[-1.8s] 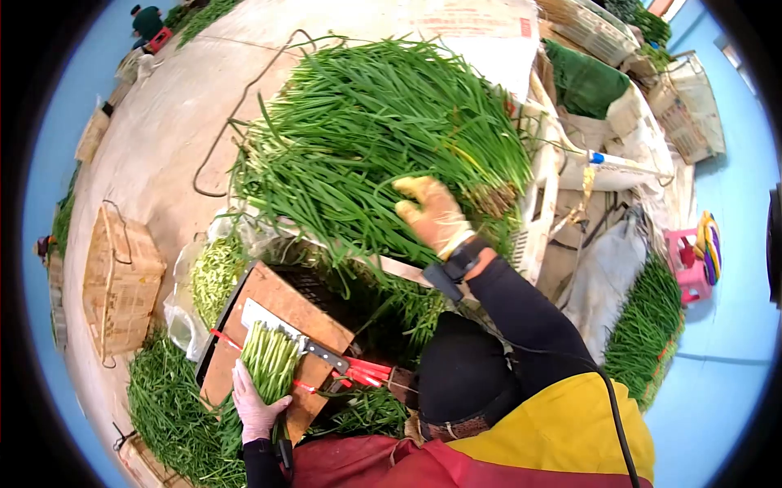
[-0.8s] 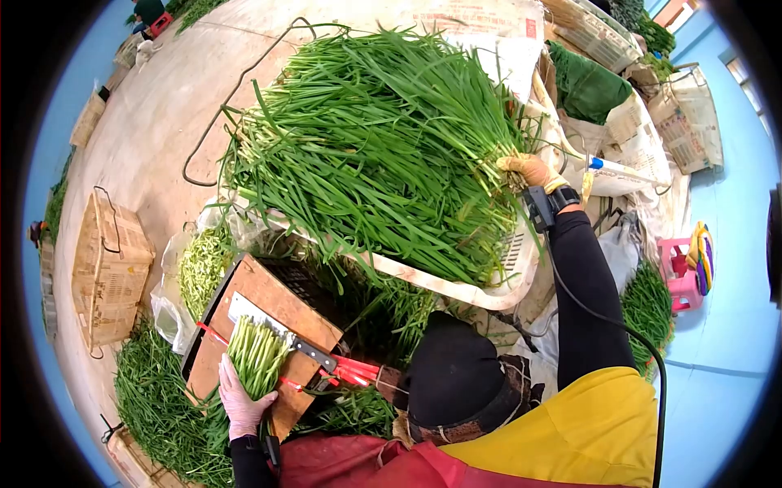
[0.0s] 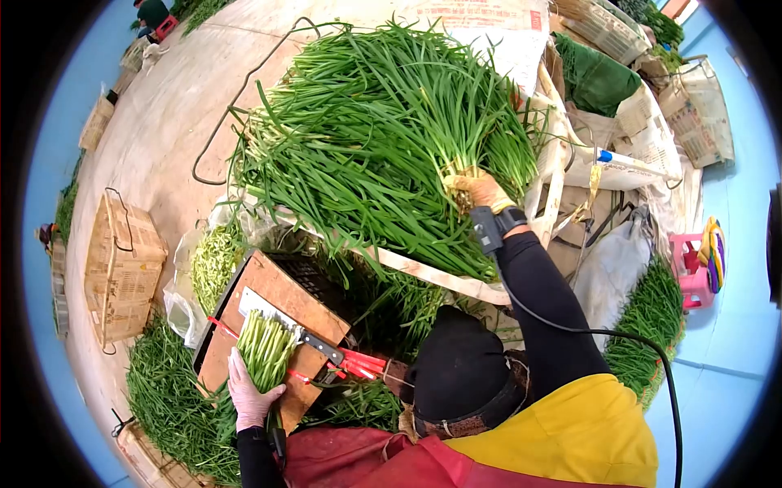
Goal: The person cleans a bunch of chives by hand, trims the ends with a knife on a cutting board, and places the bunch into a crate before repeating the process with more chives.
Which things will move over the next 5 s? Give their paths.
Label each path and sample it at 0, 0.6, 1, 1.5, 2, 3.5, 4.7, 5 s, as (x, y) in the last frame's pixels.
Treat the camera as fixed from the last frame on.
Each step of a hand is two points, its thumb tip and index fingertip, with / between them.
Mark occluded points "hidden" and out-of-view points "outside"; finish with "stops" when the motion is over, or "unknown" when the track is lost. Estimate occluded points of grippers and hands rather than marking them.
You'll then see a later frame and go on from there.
bunch of long green chives: (450, 120) (451, 108) (513, 76) (611, 40) (432, 141) (388, 379) outside outside
left hand: (280, 388)/(234, 348) (281, 389)/(233, 348) (280, 390)/(230, 351) (281, 399)/(222, 358) (278, 383)/(222, 351) outside/(393, 389) outside/(234, 486) outside
right hand: (450, 174)/(449, 169) (439, 164)/(435, 157) (535, 154)/(520, 139) (611, 195)/(586, 151) (409, 215)/(407, 209) (463, 464)/(436, 429) outside outside/(397, 486)

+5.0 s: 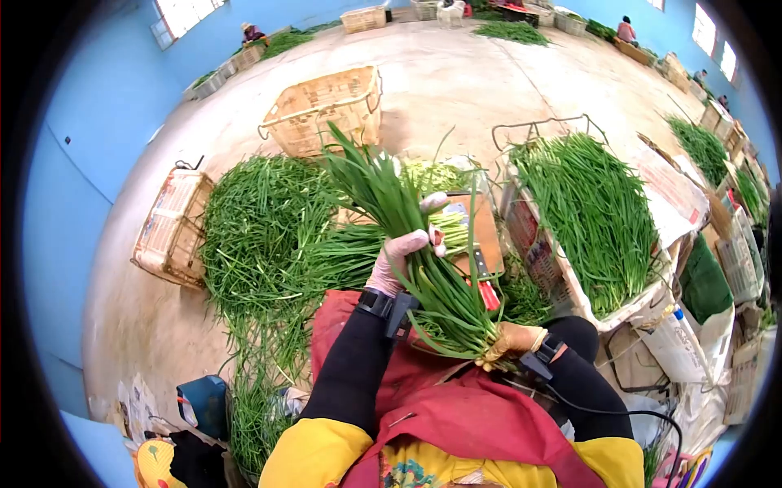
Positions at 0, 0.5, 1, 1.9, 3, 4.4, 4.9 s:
bunch of long green chives: (422, 259) (426, 255) (435, 264) (421, 284) (450, 288) (434, 318) (446, 308)
left hand: (424, 235)/(436, 199) (453, 268)/(450, 250) (452, 291)/(443, 262) (348, 247)/(359, 249) unknown
right hand: (488, 357)/(477, 353) (447, 320)/(436, 293) (421, 321)/(421, 299) (418, 331)/(419, 308) (445, 326)/(449, 306) (448, 365)/(441, 337) (447, 367)/(439, 351)

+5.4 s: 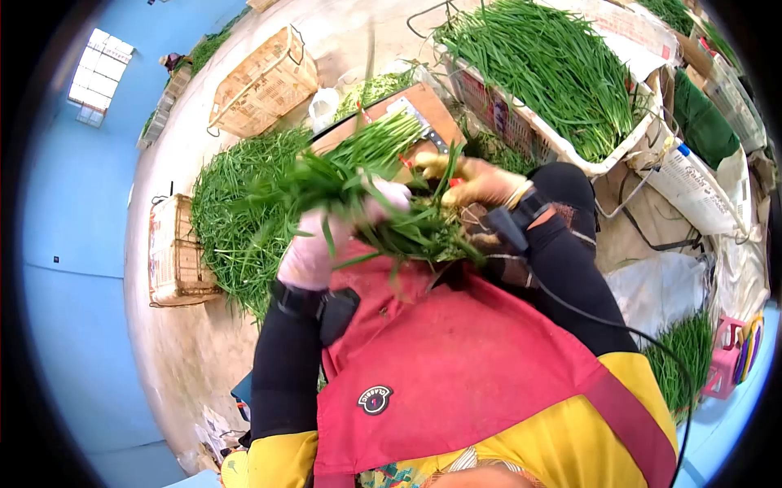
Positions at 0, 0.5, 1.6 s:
bunch of long green chives: (360, 207) (292, 137) (179, 185)
left hand: (385, 184)/(390, 186) (313, 98)/(312, 99) (75, 150)/(94, 144)
right hand: (443, 199)/(420, 164) (426, 172)/(412, 120) (427, 225)/(417, 190)

